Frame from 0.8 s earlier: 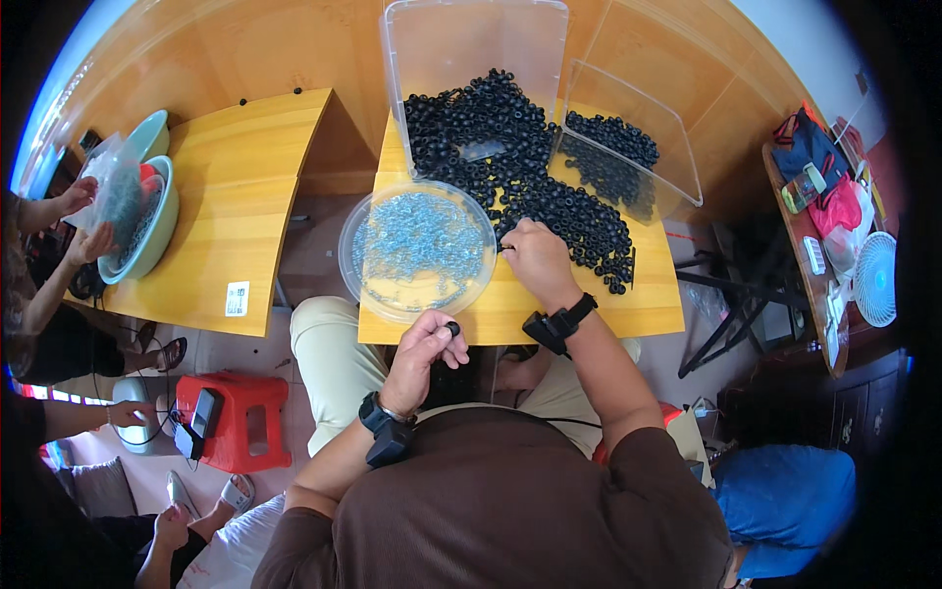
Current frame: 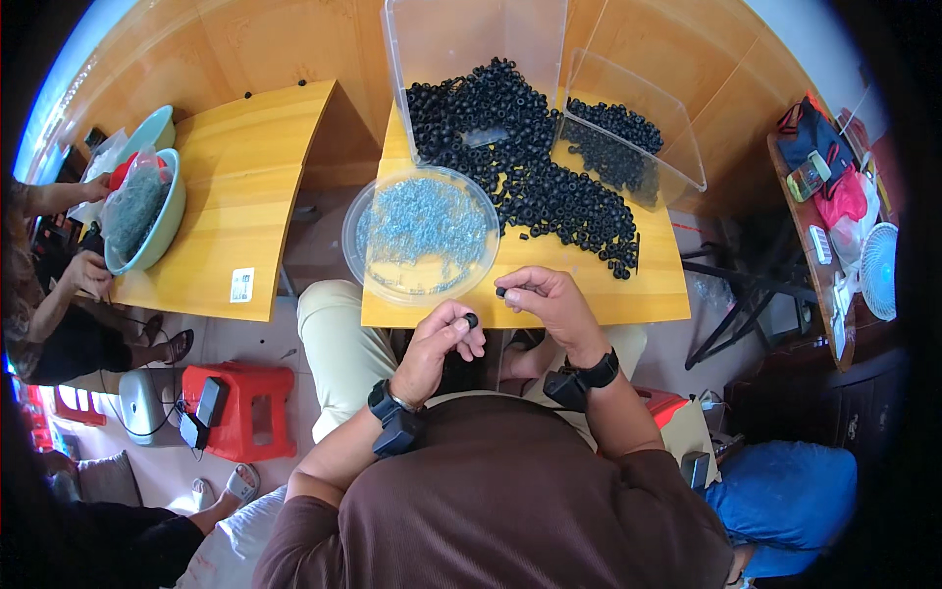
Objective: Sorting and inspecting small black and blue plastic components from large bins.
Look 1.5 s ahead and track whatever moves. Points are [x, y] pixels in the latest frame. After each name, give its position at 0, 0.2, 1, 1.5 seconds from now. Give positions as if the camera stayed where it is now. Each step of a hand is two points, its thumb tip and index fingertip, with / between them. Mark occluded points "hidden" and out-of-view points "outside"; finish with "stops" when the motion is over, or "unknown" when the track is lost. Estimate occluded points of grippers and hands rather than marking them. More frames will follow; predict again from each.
small black plastic part: [502, 292] [495, 302] [473, 318] [487, 309]
right hand: [509, 296]/[497, 283] [502, 304]/[489, 290] [480, 319]/[475, 313] [490, 311]/[486, 309]

